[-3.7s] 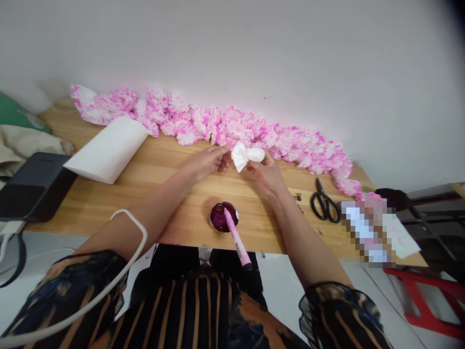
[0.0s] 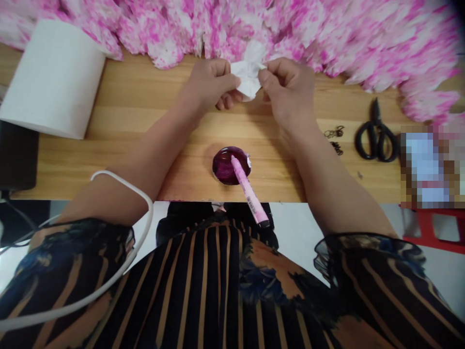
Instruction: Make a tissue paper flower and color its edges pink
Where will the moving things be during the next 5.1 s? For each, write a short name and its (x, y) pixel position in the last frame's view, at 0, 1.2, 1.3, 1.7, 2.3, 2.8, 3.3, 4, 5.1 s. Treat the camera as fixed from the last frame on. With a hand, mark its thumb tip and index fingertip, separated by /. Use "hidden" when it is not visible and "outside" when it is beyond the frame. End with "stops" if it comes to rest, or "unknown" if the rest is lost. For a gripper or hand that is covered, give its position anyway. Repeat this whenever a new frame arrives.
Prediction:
white tissue paper flower: (248, 74) (250, 68) (250, 68) (250, 72) (251, 66) (247, 67) (248, 67) (243, 66) (244, 64)
left hand: (237, 85)/(238, 86) (239, 83)/(238, 67) (239, 83)/(237, 65) (241, 81)/(240, 65) (238, 59)/(238, 68) (255, 72)/(237, 95) (250, 80)/(238, 95) (249, 84)/(241, 101) (249, 76)/(242, 100)
right hand: (257, 71)/(258, 86) (254, 67)/(259, 84) (257, 64)/(259, 84) (250, 77)/(259, 94) (258, 63)/(258, 84) (254, 69)/(258, 88) (253, 74)/(258, 93) (251, 68)/(254, 92) (246, 82)/(252, 91)

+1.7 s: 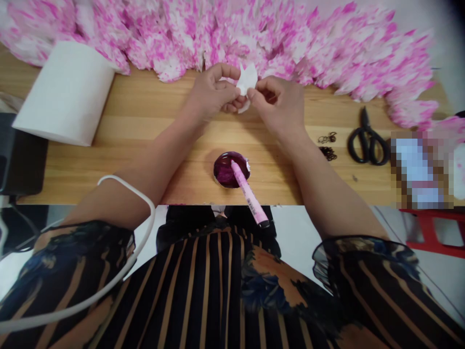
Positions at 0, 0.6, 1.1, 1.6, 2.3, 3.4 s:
left hand: (239, 93)/(238, 79) (236, 74)/(236, 81) (251, 85)/(236, 105) (247, 92)/(237, 105) (246, 95)/(240, 110) (246, 88)/(240, 109)
right hand: (247, 89)/(255, 103) (254, 77)/(255, 95) (250, 82)/(254, 98) (249, 86)/(254, 103) (248, 82)/(251, 102) (243, 94)/(249, 101)

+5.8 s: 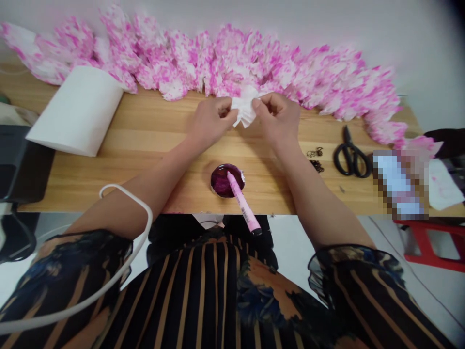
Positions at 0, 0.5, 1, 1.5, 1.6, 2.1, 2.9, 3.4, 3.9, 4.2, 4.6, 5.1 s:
white tissue paper flower: (245, 108) (232, 97) (236, 104) (237, 108) (236, 108) (241, 111) (240, 107) (238, 106) (242, 99) (240, 103) stops
left hand: (239, 112)/(231, 120) (228, 97)/(226, 101) (232, 95)/(227, 104) (234, 95)/(229, 100) (239, 105)/(232, 94) (234, 115)/(238, 116) (235, 113)/(236, 117) (234, 108)/(236, 114) (236, 116)/(238, 115) (237, 117)/(237, 116) stops

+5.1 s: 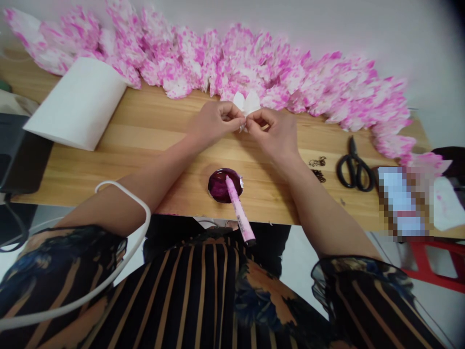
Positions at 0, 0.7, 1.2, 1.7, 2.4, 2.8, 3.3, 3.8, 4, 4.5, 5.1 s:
white tissue paper flower: (246, 107) (245, 108) (246, 110) (245, 113) (245, 111) (247, 111) (247, 111) (245, 113) stops
left hand: (242, 121)/(240, 122) (239, 119)/(238, 121) (241, 117)/(237, 120) (241, 116)/(237, 118) (236, 112)/(236, 113) (241, 117)/(240, 119) (242, 114)/(238, 115) (240, 115)/(237, 117) (240, 117)/(238, 119) (240, 117)/(237, 118) (241, 119)/(239, 122)

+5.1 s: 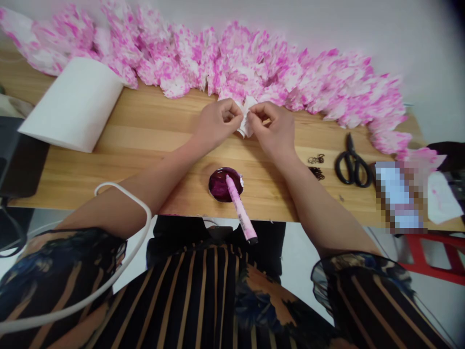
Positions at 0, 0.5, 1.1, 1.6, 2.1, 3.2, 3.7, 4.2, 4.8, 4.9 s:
left hand: (240, 118)/(238, 121) (238, 117)/(238, 119) (238, 117)/(238, 120) (241, 118)/(238, 122) (237, 117)/(236, 119) (241, 119)/(238, 120) (233, 110)/(231, 110) (234, 114)/(233, 109) (237, 115)/(233, 118) (238, 115)/(233, 118)
right hand: (245, 114)/(246, 119) (246, 111)/(245, 117) (245, 113)/(244, 119) (244, 114)/(242, 119) (246, 107)/(244, 118) (249, 103)/(249, 117) (247, 105)/(248, 121) stops

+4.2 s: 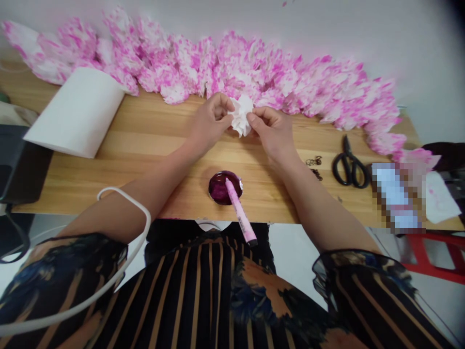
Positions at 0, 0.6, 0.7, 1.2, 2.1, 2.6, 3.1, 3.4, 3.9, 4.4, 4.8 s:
left hand: (232, 118)/(231, 114) (236, 119)/(232, 123) (236, 119)/(232, 122) (235, 106)/(227, 115) (236, 116)/(234, 113) (228, 114)/(233, 110) (228, 112)/(236, 107) (228, 111)/(234, 106) (236, 115)/(232, 114) (233, 118)/(231, 114) (228, 122)/(235, 120)
right hand: (245, 112)/(245, 120) (245, 112)/(245, 121) (245, 111)/(245, 121) (254, 105)/(247, 112) (241, 118)/(243, 125) (260, 212)/(259, 224) (276, 126)/(294, 151) (251, 114)/(252, 118) (243, 123)/(243, 128) (244, 121)/(242, 126) (248, 116)/(243, 120)

